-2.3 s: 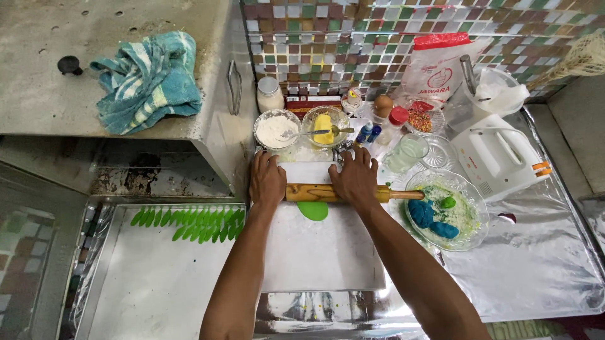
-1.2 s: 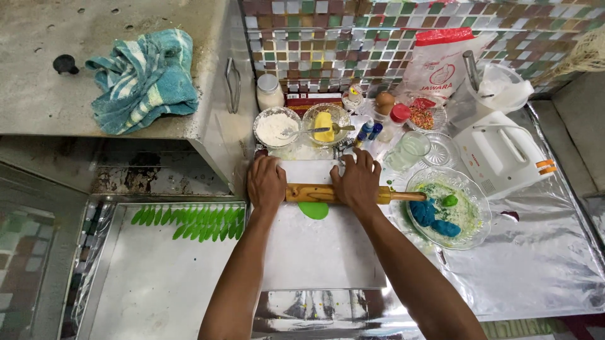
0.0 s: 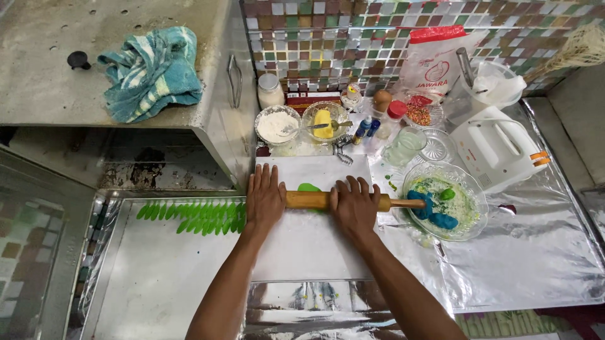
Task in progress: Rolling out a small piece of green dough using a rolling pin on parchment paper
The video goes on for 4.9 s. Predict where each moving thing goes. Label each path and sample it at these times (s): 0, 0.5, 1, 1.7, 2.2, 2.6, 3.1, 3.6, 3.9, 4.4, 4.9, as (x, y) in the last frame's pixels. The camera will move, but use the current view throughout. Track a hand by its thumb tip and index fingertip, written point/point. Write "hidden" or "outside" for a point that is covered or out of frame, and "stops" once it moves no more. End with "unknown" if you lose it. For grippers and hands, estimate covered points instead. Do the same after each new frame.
wooden rolling pin: (336, 201) (336, 190) (336, 186) (336, 184) (336, 188) (335, 200) (336, 211) (336, 203) (336, 197) (335, 188) (335, 186)
left hand: (283, 183)/(276, 168) (283, 172)/(277, 156) (285, 165)/(280, 155) (285, 162)/(282, 157) (283, 167)/(278, 155) (282, 183)/(278, 169) (282, 197)/(277, 178) (282, 188)/(276, 172) (284, 181)/(277, 166) (285, 171)/(277, 154) (285, 166)/(277, 152)
right hand: (334, 189)/(339, 184) (332, 169)/(339, 167) (330, 160)/(337, 156) (332, 158)/(339, 154) (331, 164)/(340, 157) (333, 189)/(339, 176) (333, 210)/(338, 192) (333, 197)/(336, 186) (328, 182)/(335, 178) (330, 163)/(337, 158) (330, 159)/(336, 157)

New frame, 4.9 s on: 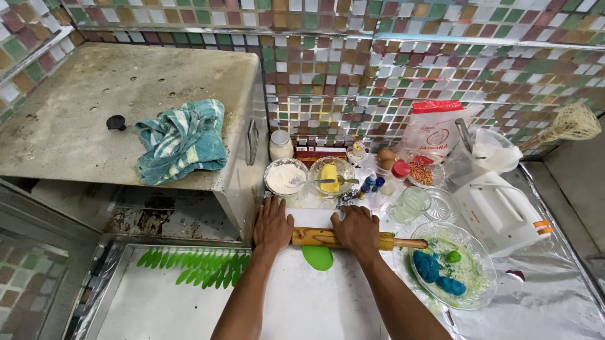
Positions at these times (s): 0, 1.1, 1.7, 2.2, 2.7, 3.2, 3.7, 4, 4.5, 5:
wooden rolling pin: (340, 239) (342, 269) (341, 246) (340, 237) (340, 249) (342, 268) (341, 252) (340, 244) (341, 235) (341, 242)
left hand: (291, 216)/(284, 201) (287, 255)/(283, 234) (289, 226)/(284, 213) (287, 215)/(284, 203) (287, 229)/(285, 216) (288, 256)/(283, 238) (289, 231)/(283, 218) (287, 222)/(283, 209) (284, 217)/(284, 198) (284, 223)/(283, 208)
right hand: (336, 213)/(342, 210) (335, 274)/(344, 251) (333, 229)/(342, 218) (333, 209)/(342, 203) (335, 236)/(345, 221) (332, 278)/(344, 254) (330, 244)/(341, 233) (331, 227)/(340, 221) (332, 212)/(343, 206) (334, 227)/(343, 216)

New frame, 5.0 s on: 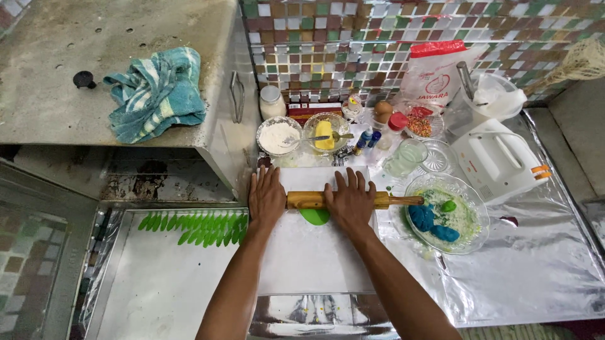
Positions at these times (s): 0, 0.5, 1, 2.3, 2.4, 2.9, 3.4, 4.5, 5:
wooden rolling pin: (337, 199) (337, 216) (337, 225) (336, 192) (336, 192) (336, 199) (338, 218) (340, 237) (384, 221)
left hand: (279, 183)/(278, 169) (282, 201)/(276, 186) (281, 213)/(275, 197) (282, 176)/(276, 160) (283, 175)/(277, 160) (283, 185)/(278, 171) (284, 209)/(279, 196) (282, 211)/(268, 192) (286, 210)/(273, 195)
right hand: (329, 185)/(338, 174) (326, 216)/(342, 194) (327, 238)/(342, 214) (319, 169)/(331, 160) (318, 167)/(331, 159) (320, 186)/(333, 173) (329, 232)/(334, 203) (339, 250)/(336, 226) (375, 230)/(391, 219)

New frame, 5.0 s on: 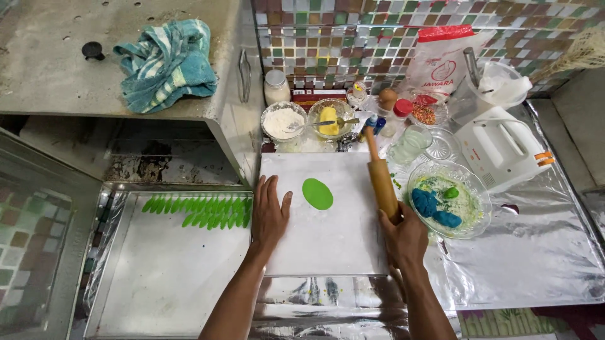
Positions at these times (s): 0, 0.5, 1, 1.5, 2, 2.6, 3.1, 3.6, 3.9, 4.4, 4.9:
wooden rolling pin: (389, 205) (392, 212) (392, 211) (396, 216) stops
left hand: (291, 194)/(278, 178) (292, 196)/(281, 182) (291, 196)/(282, 183) (291, 196)/(282, 184) (291, 197)/(282, 184) (291, 197)/(283, 185) (292, 198)/(285, 186) (321, 210)/(313, 192) (318, 200)/(319, 193) (312, 187)/(319, 181) (315, 194)/(318, 183)
right hand: (379, 213)/(395, 203) (385, 213)/(400, 208) (385, 215)/(402, 207) (341, 216)/(347, 204) (327, 206)/(333, 197) (331, 198)/(332, 187) (332, 196)/(332, 185) (331, 199)/(334, 185) (330, 198)/(334, 186) (328, 197)/(332, 182) (331, 200)/(332, 194)

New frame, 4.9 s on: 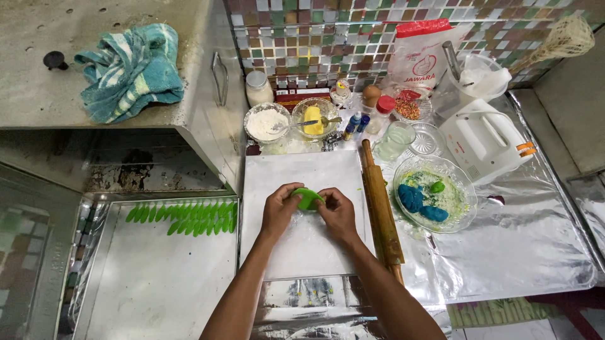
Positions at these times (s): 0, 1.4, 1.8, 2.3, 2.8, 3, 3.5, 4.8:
wooden rolling pin: (383, 212) (383, 212) (383, 212) (383, 212) (384, 211) (382, 211) (376, 200) (337, 200)
left hand: (300, 196)/(303, 185) (295, 196)/(294, 188) (298, 200)/(302, 192) (306, 204)/(304, 199) (301, 202)/(299, 196) (300, 201)/(297, 197) (294, 198)/(291, 185) (281, 178)/(274, 169)
right hand: (317, 201)/(318, 195) (320, 198)/(324, 187) (330, 195)/(329, 186) (340, 190)/(340, 184) (377, 207)/(386, 197) (375, 216)/(391, 201) (370, 211)/(382, 190) (335, 203)/(329, 191)

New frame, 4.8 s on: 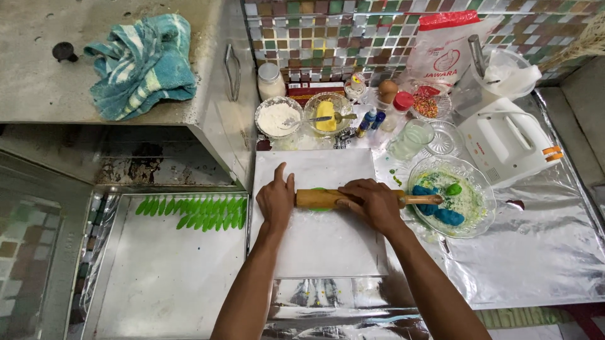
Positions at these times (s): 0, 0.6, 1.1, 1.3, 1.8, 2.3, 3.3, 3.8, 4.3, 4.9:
wooden rolling pin: (348, 199) (347, 191) (347, 185) (346, 183) (347, 183) (347, 197) (346, 196) (346, 190) (345, 185) (345, 179)
left hand: (291, 174)/(284, 165) (286, 167)/(285, 159) (283, 162)/(285, 155) (283, 158)/(285, 151) (283, 160)/(286, 155) (281, 174)/(288, 171) (284, 174)/(288, 175) (283, 168)/(288, 169) (283, 161)/(288, 161) (284, 153)/(288, 154)
right hand: (346, 203)/(340, 190) (340, 185)/(340, 176) (337, 172)/(340, 167) (337, 168)/(341, 163) (341, 164)/(345, 163) (345, 190)/(349, 178) (342, 187)/(346, 185) (344, 177)/(345, 176) (344, 169)/(345, 167) (341, 159)/(346, 156)

